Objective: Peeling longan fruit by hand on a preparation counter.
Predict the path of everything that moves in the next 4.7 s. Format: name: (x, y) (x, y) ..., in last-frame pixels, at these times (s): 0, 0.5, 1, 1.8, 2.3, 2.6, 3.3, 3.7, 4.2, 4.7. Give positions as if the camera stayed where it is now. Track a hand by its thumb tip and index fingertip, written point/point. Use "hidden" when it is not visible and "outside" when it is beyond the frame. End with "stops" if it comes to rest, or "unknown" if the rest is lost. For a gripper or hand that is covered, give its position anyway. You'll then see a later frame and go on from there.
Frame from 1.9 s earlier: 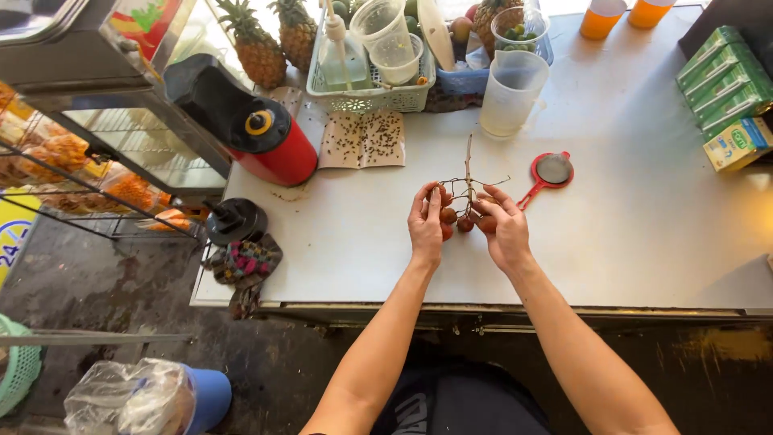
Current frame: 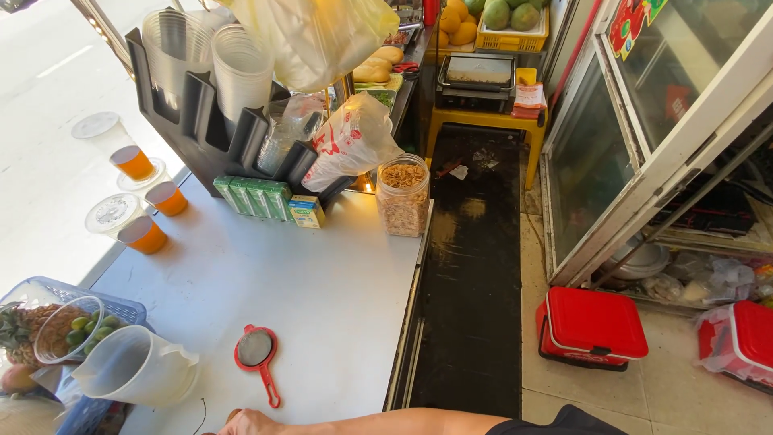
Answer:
single longan fruit: hidden hidden (465, 289) (489, 112) (464, 37) (453, 8) outside (425, 6) (459, 57) (523, 149)
right hand: outside (272, 412)/(256, 411) (490, 217)/(475, 222) (551, 55)/(542, 60) outside outside outside outside (455, 46)/(451, 52) (518, 137)/(513, 148)

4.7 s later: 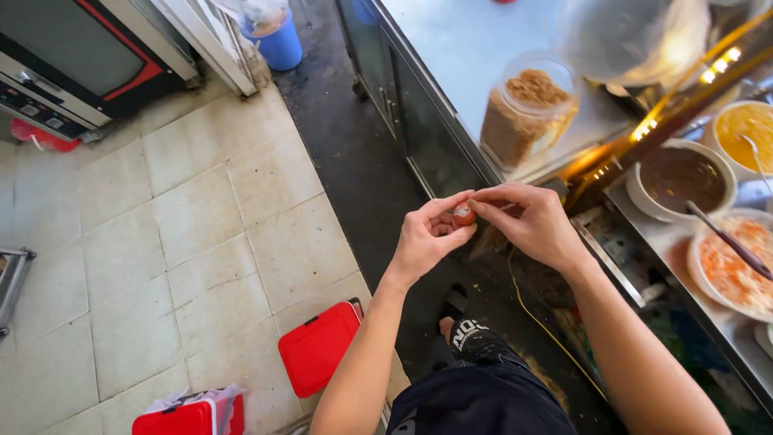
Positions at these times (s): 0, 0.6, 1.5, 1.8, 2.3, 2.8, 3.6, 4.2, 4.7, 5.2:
single longan fruit: (464, 214) (382, 51) outside outside outside outside outside outside outside outside
left hand: (469, 228)/(469, 194) (386, 61)/(393, 51) outside outside outside outside outside outside outside outside
right hand: (480, 207)/(475, 197) (390, 47)/(390, 43) outside outside outside outside outside outside outside outside

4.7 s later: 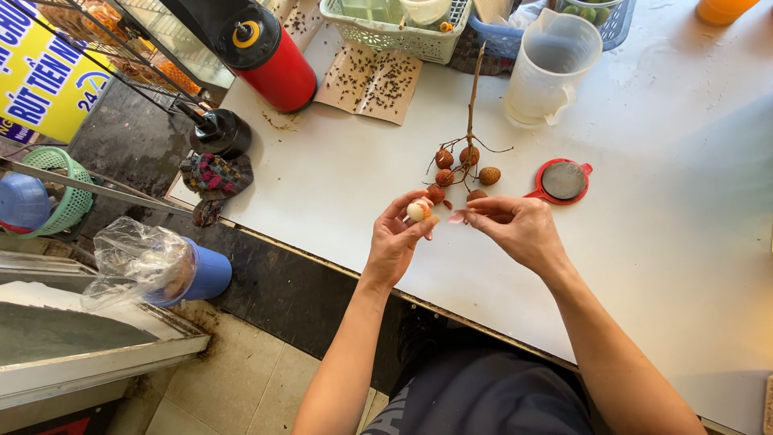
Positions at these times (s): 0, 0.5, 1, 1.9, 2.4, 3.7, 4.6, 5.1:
single longan fruit: (419, 210) (440, 214) (429, 204) (411, 203) hidden hidden hidden hidden
single longan fruit: (476, 196) (476, 196) (476, 196) (476, 196) (476, 196) (475, 202) (451, 202) (449, 205)
left hand: (427, 221)/(424, 190) (450, 229)/(444, 199) (433, 216)/(429, 192) (393, 201)/(412, 199) (412, 208)/(414, 208) (441, 211)/(455, 233) (452, 207)/(440, 192) (459, 212)/(454, 199)
right hand: (470, 214)/(472, 201) (452, 213)/(455, 207) (454, 219)/(456, 216) (472, 199)/(477, 197) (522, 170)/(520, 170) (466, 206)/(477, 188) (445, 196)/(453, 186) (451, 190)/(454, 195)

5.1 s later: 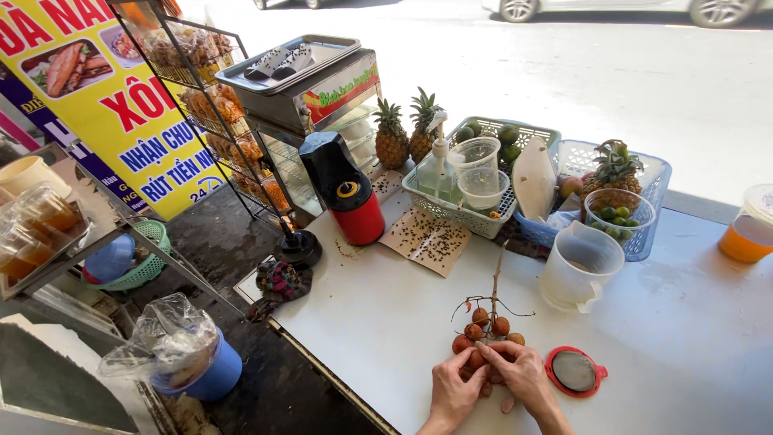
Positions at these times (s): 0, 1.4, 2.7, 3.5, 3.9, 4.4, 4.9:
single longan fruit: (478, 358) (473, 361) (470, 365) (489, 369) (487, 366) (489, 371) (483, 376)
left hand: (487, 366)/(484, 353) (472, 356)/(478, 349) (464, 348)/(475, 365) (486, 357)/(487, 366) (482, 353)/(486, 359) (486, 362)/(483, 367) (482, 364)/(482, 360)
right hand: (483, 344)/(484, 351) (496, 345)/(504, 327) (478, 366)/(480, 363) (497, 359)/(500, 362) (494, 361)/(498, 358) (494, 365)/(494, 365) (507, 360)/(510, 361)

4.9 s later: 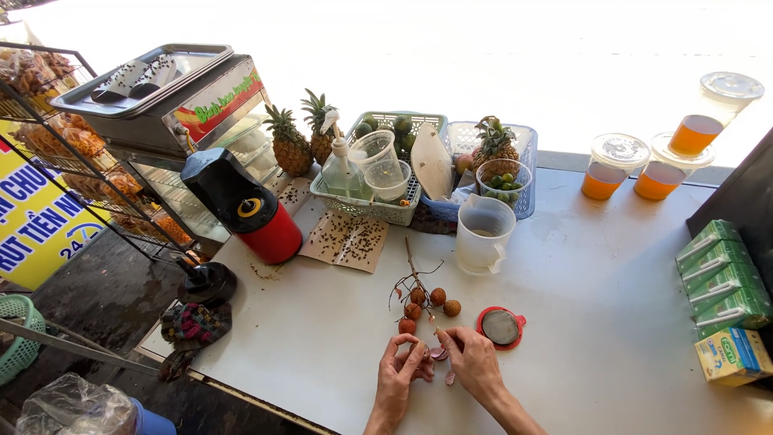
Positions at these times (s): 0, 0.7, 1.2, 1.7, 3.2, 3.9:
single longan fruit: (423, 358) (421, 349) (420, 350) (418, 345) (420, 339) (420, 338)
left hand: (420, 346)/(419, 342) (415, 344)/(416, 340) (415, 346)/(415, 339) (408, 343)/(413, 339) (406, 344)/(409, 326) (408, 344)/(416, 326)
right hand: (441, 335)/(444, 334) (427, 343)/(428, 340) (428, 342)/(429, 337) stops

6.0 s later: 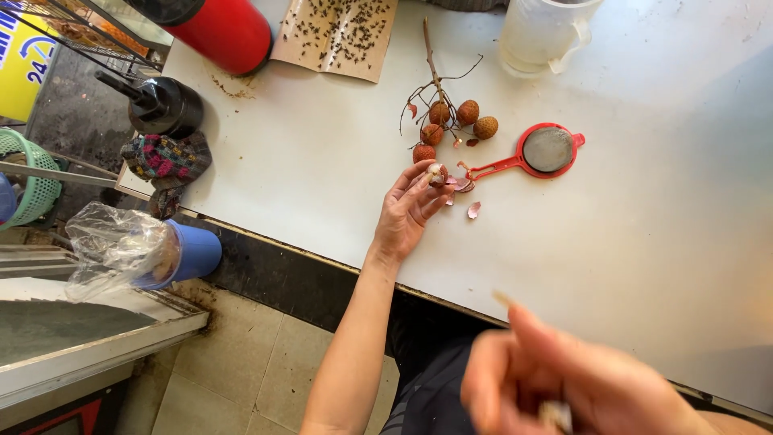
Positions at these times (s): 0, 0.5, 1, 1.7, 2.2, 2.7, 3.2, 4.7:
left hand: (424, 178)/(432, 161) (423, 180)/(430, 161) (427, 186)/(430, 166) (433, 190)/(438, 166) (439, 191)/(434, 165) stops
right hand: (531, 313)/(501, 421) (440, 177)/(447, 165) (451, 169)/(457, 168) (465, 163)/(473, 164) (441, 183)/(446, 170) (449, 184)/(450, 174) (461, 178)/(463, 173) (450, 186)/(447, 174)

